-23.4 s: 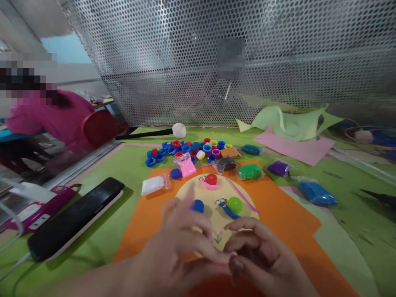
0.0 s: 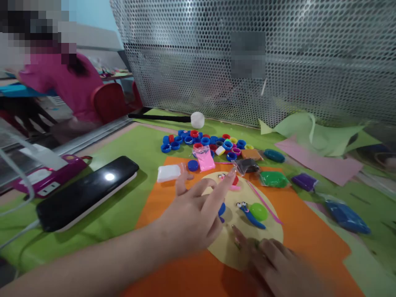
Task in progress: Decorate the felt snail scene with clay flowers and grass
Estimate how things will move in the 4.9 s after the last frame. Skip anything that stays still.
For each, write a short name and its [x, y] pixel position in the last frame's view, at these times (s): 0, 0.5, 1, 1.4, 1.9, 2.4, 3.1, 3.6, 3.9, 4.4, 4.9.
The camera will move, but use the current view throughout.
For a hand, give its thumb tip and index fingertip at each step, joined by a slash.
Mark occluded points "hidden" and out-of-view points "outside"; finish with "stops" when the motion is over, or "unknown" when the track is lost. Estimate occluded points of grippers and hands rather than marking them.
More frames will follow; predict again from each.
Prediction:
small bag of white clay: [171, 172] [171, 172] [179, 179] [197, 187] [237, 259] [260, 291] [216, 202] [216, 200] [194, 183] [188, 179] [179, 173]
left hand: [210, 206]/[232, 171] [195, 187]/[204, 174] [183, 183]/[187, 177] [206, 194]/[207, 173] [243, 259]/[256, 222] [268, 287]/[276, 247] [224, 208]/[229, 182] [220, 204]/[219, 183] [194, 185]/[195, 182] [191, 184]/[198, 167] [255, 266]/[280, 263]
right hand: [253, 263]/[236, 234] [265, 247]/[249, 229] [264, 269]/[261, 270] [278, 248]/[260, 234] [285, 273]/[261, 266] [273, 268]/[266, 279] [274, 235]/[270, 241] [256, 246]/[265, 256] [257, 246]/[260, 253] [263, 238]/[257, 242] [264, 253]/[262, 268]

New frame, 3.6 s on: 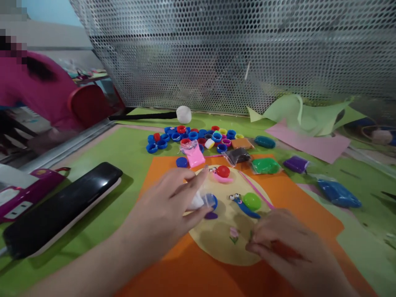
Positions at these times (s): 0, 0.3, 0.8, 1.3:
small bag of white clay: [198, 200] [178, 182] [166, 180] [153, 176]
left hand: [206, 202]/[205, 180] [180, 184]/[183, 181] [177, 184]/[183, 165] [244, 268]/[270, 261]
right hand: [249, 239]/[259, 249] [251, 239]/[254, 246] [256, 230]/[250, 236] [257, 247]/[255, 264]

